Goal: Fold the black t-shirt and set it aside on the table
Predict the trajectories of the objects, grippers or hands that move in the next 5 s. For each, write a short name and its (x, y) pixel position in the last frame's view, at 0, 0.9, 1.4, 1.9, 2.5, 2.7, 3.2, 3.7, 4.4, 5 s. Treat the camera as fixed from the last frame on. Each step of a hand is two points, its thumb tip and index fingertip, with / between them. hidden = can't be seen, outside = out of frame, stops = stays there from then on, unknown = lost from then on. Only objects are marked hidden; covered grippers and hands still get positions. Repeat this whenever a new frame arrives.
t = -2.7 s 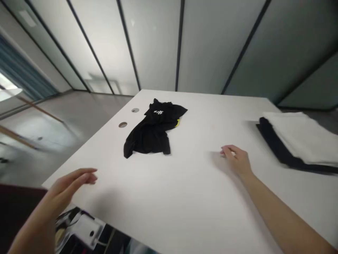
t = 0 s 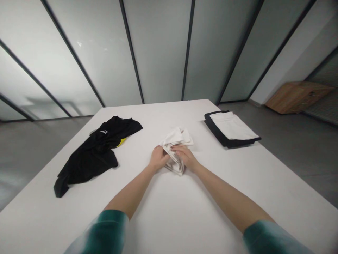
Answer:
cream white shirt: (176, 147) (168, 156) (165, 142) (170, 164) (172, 160) (173, 151) (128, 150) (103, 150) (92, 150) (82, 171)
left hand: (171, 154)/(171, 151) (144, 132)/(151, 138) (123, 125)/(122, 123) (115, 155)/(108, 156) (153, 157)/(148, 163) (168, 143)/(167, 139) unknown
right hand: (176, 152)/(169, 152) (203, 139)/(204, 134) (203, 131)/(202, 130) (227, 150)/(226, 150) (204, 148)/(208, 154) (186, 126)/(177, 137) (209, 152)/(207, 156) (205, 156)/(204, 159) (207, 154)/(205, 157) (225, 132)/(223, 133)

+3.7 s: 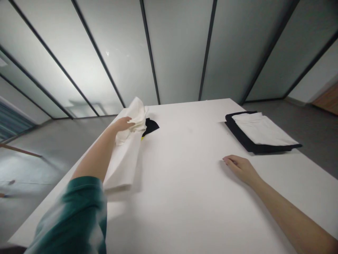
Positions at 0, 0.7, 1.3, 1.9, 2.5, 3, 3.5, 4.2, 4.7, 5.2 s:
cream white shirt: (127, 145) (117, 144) (113, 161) stops
white t-shirt: (262, 129) (262, 129) (255, 126) (181, 147) (178, 154) (174, 164) (169, 163) (179, 158) (177, 152) (145, 146)
left hand: (136, 120)/(130, 118) (104, 145)/(105, 144) (172, 162)/(175, 154) (181, 159)/(182, 153) (159, 142)/(166, 142) (180, 159)/(177, 153) (176, 153)/(176, 143) (156, 141)/(154, 145) (173, 152)/(169, 138) unknown
right hand: (224, 159)/(223, 163) (227, 157)/(224, 160) (250, 135)/(247, 135) (202, 145)/(199, 148) (193, 156)/(191, 154) (190, 157)/(189, 153) (180, 169)/(179, 172) (200, 148)/(198, 150) (202, 144)/(198, 148) (212, 141)/(209, 148)

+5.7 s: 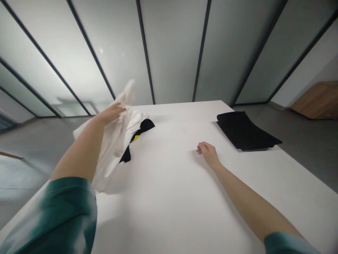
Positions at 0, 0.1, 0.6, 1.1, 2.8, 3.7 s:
white t-shirt: (114, 138) (117, 146) (105, 159) stops
black t-shirt with pink print: (246, 131) (246, 131) (246, 131) (242, 126) (164, 144) (156, 147)
left hand: (128, 108)/(125, 108) (129, 125)/(126, 123) (143, 149)/(140, 137) (175, 158)/(175, 150) (143, 138)/(147, 136) (171, 151)/(172, 154)
right hand: (199, 142)/(198, 149) (198, 142)/(197, 149) (210, 136)/(208, 135) (239, 133)/(242, 130) (188, 150)/(186, 140) (191, 146)/(188, 145)

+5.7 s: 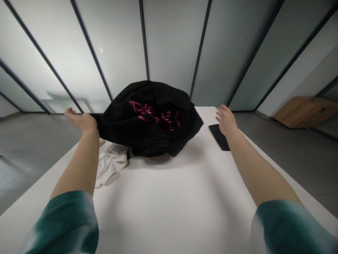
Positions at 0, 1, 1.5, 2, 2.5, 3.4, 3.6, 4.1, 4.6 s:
black t-shirt with pink print: hidden (116, 116) (126, 131) (120, 128) (111, 137) (107, 140) stops
plain black garment: (219, 137) (219, 137) (219, 137) (219, 137) (219, 137) (163, 140) (167, 139) (168, 145) (172, 153)
right hand: (217, 109)/(217, 106) (201, 147)/(198, 148) (201, 147)/(198, 148) (200, 147)/(198, 148) (213, 141)/(211, 139) (190, 147)/(187, 148) (193, 146)/(191, 147) (182, 155)/(181, 149) (187, 149)/(188, 145)

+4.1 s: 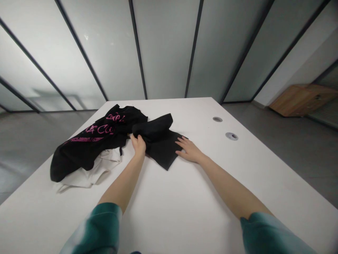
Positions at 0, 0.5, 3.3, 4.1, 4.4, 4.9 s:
plain black garment: (160, 140) (165, 148) (57, 106) (103, 140) stops
left hand: (139, 135)/(137, 132) (165, 147)/(162, 143) (108, 86)/(105, 83) (142, 126)/(143, 124) (158, 141)/(159, 137) (162, 143)/(156, 133)
right hand: (177, 149)/(176, 143) (182, 142)/(183, 139) (193, 138)/(192, 143) (193, 135)/(193, 139) (192, 137)/(191, 141) (185, 140)/(188, 131)

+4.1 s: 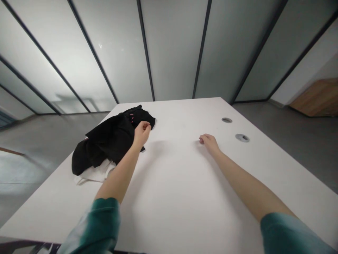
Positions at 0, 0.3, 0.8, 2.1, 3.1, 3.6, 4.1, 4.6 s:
left hand: (150, 126)/(150, 125) (165, 141)/(166, 137) (169, 143)/(163, 133) (170, 145)/(163, 136) (170, 145)/(163, 136) (168, 145)/(163, 137) (168, 145)/(163, 138) (157, 135)/(153, 131)
right hand: (200, 136)/(200, 139) (199, 138)/(198, 142) (192, 141)/(195, 132) (186, 145)/(191, 137) stops

